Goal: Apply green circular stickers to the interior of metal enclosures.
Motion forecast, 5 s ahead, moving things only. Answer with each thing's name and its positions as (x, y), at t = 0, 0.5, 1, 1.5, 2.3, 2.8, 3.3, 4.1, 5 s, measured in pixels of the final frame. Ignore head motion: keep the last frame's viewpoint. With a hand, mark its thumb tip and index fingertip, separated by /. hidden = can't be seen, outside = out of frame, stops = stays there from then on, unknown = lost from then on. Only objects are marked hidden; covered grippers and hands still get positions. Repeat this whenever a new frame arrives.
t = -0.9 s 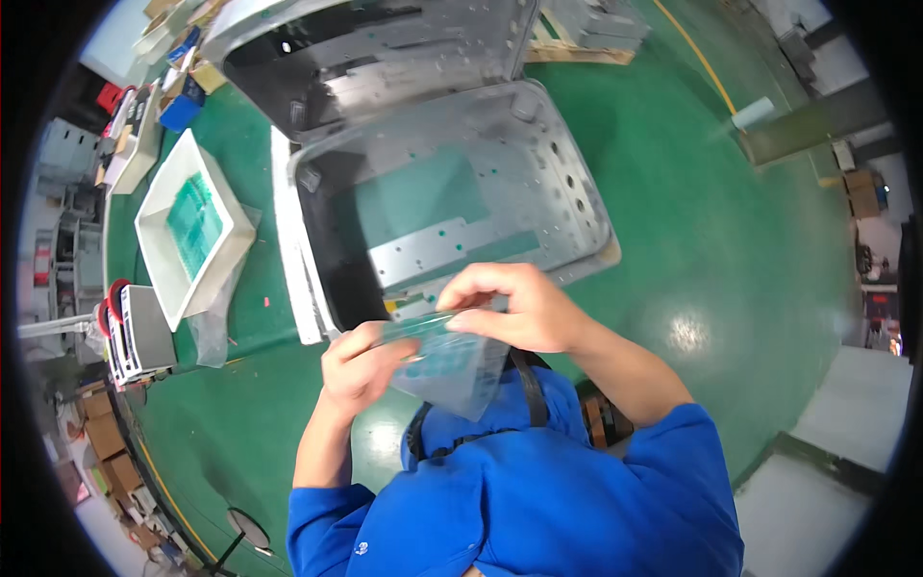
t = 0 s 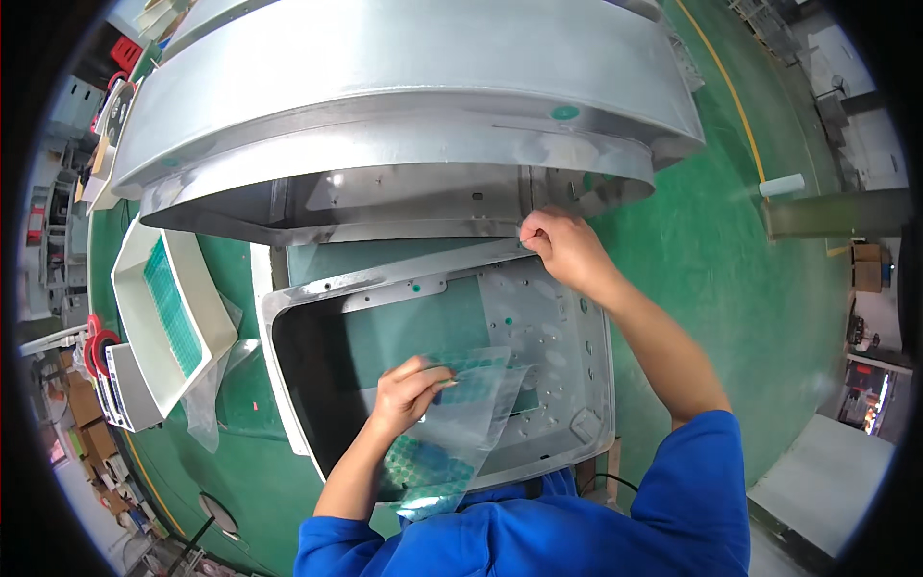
clear sheet of green stickers with plastic bag: (450, 421) (419, 414) (407, 409) (427, 398) (432, 400) (390, 429) (342, 429) (345, 402) (345, 398)
green circular sticker: (522, 242) (521, 249) (533, 265) (524, 276) stops
green circular sticker: hidden hidden hidden hidden hidden hidden (333, 389) (339, 290) (344, 287)
left hand: (447, 381)/(450, 373) (407, 370)/(405, 364) (388, 364)/(384, 361) (398, 370)/(393, 365) (404, 374)/(401, 370) (382, 413)/(379, 405) (342, 411)/(336, 402) (340, 382)/(333, 370) (342, 381)/(335, 371)
right hand: (537, 242)/(535, 239) (528, 242)/(527, 240) (539, 265)/(538, 263) (535, 272)/(536, 268) (533, 274)/(530, 259) (394, 399)/(384, 377) (347, 388)/(344, 379) (343, 286)/(346, 282) (350, 280)/(353, 276)

